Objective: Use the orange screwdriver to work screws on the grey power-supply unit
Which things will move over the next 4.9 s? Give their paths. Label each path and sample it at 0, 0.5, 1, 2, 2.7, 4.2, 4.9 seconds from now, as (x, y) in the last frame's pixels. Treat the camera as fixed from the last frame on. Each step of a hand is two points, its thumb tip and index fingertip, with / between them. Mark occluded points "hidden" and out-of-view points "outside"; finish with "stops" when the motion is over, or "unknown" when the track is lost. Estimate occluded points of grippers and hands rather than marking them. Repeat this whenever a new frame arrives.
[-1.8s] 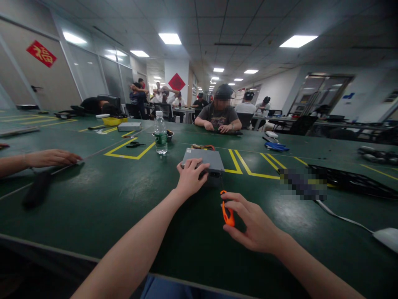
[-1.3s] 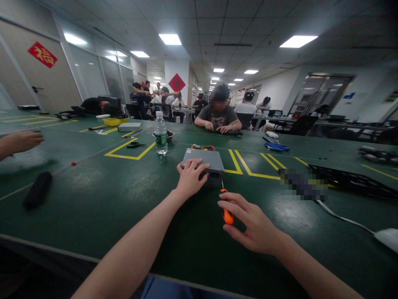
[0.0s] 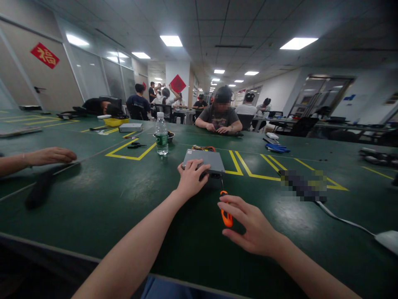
orange and black screwdriver: (226, 208) (228, 208) (226, 206) (229, 207) (228, 206) (219, 205) (215, 204)
right hand: (240, 228)/(233, 207) (241, 226)/(234, 207) (241, 225)/(233, 209) (240, 223)/(242, 211) (244, 223)/(238, 206) (232, 220)/(231, 208) (233, 218)/(223, 212)

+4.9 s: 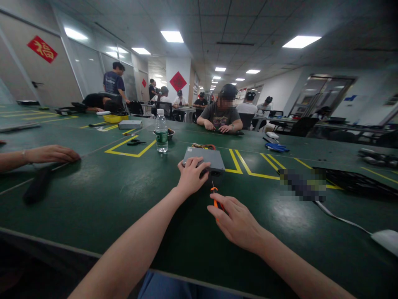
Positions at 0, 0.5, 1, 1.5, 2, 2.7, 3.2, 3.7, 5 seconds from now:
right hand: (233, 215)/(223, 209) (230, 216)/(230, 207) (227, 222)/(228, 208) (227, 227)/(225, 208) (230, 224)/(225, 205) (232, 222)/(232, 208) (231, 223)/(229, 206) (232, 223)/(229, 204) (231, 223)/(226, 206)

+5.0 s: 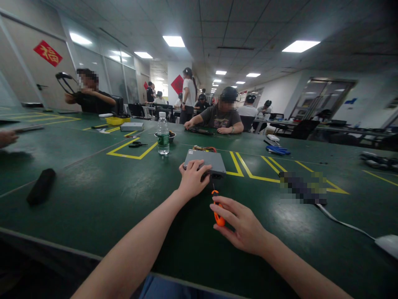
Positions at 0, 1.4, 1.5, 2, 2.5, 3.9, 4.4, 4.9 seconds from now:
orange and black screwdriver: (218, 207) (222, 205) (224, 205) (226, 205) (242, 204) (229, 205) (231, 204) (228, 206)
right hand: (233, 226)/(227, 209) (237, 218)/(231, 209) (235, 219)/(237, 209) (235, 213)/(236, 205) (254, 207)/(253, 203) (240, 224)/(238, 209) (248, 221)/(239, 207) (243, 223)/(237, 209)

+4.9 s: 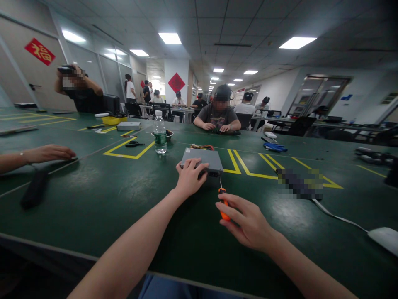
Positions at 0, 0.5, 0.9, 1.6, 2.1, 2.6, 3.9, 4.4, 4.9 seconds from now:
right hand: (239, 220)/(232, 207) (237, 219)/(236, 207) (237, 215)/(237, 207) (238, 219)/(236, 202) (240, 218)/(233, 204) (237, 221)/(231, 203) (238, 217)/(240, 205) (234, 225)/(238, 208) (240, 219)/(235, 201)

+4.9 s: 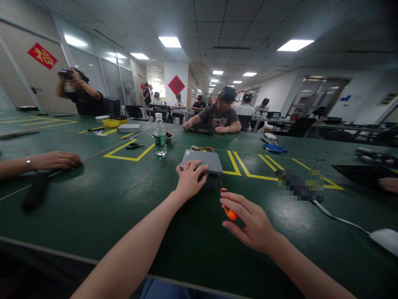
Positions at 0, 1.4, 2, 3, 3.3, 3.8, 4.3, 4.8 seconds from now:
orange and black screwdriver: (227, 203) (221, 206) (220, 203) (216, 209) (218, 208) (215, 206) (211, 207) (211, 207)
right hand: (240, 221)/(235, 203) (234, 216)/(228, 205) (233, 210)/(228, 203) (232, 219)/(225, 217) (232, 218)/(226, 216) (229, 225)/(221, 208) (226, 228)/(219, 212) (225, 227)/(219, 212)

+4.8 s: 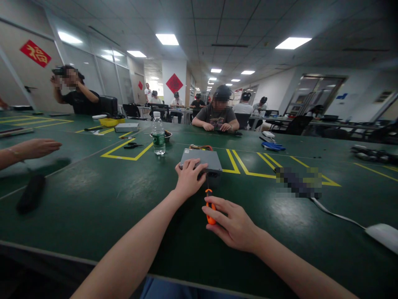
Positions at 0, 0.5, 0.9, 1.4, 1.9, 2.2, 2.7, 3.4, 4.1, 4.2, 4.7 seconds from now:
orange and black screwdriver: (210, 206) (213, 205) (211, 205) (213, 205) (214, 205) (211, 206) (214, 205) (231, 204) stops
right hand: (225, 226)/(218, 211) (225, 224)/(223, 209) (225, 224)/(222, 208) (226, 225)/(222, 210) (226, 225)/(226, 209) (225, 225)/(221, 208) (225, 224)/(224, 208) (244, 211)/(240, 204) (244, 209)/(238, 201) (244, 211)/(237, 201) (240, 215)/(241, 207)

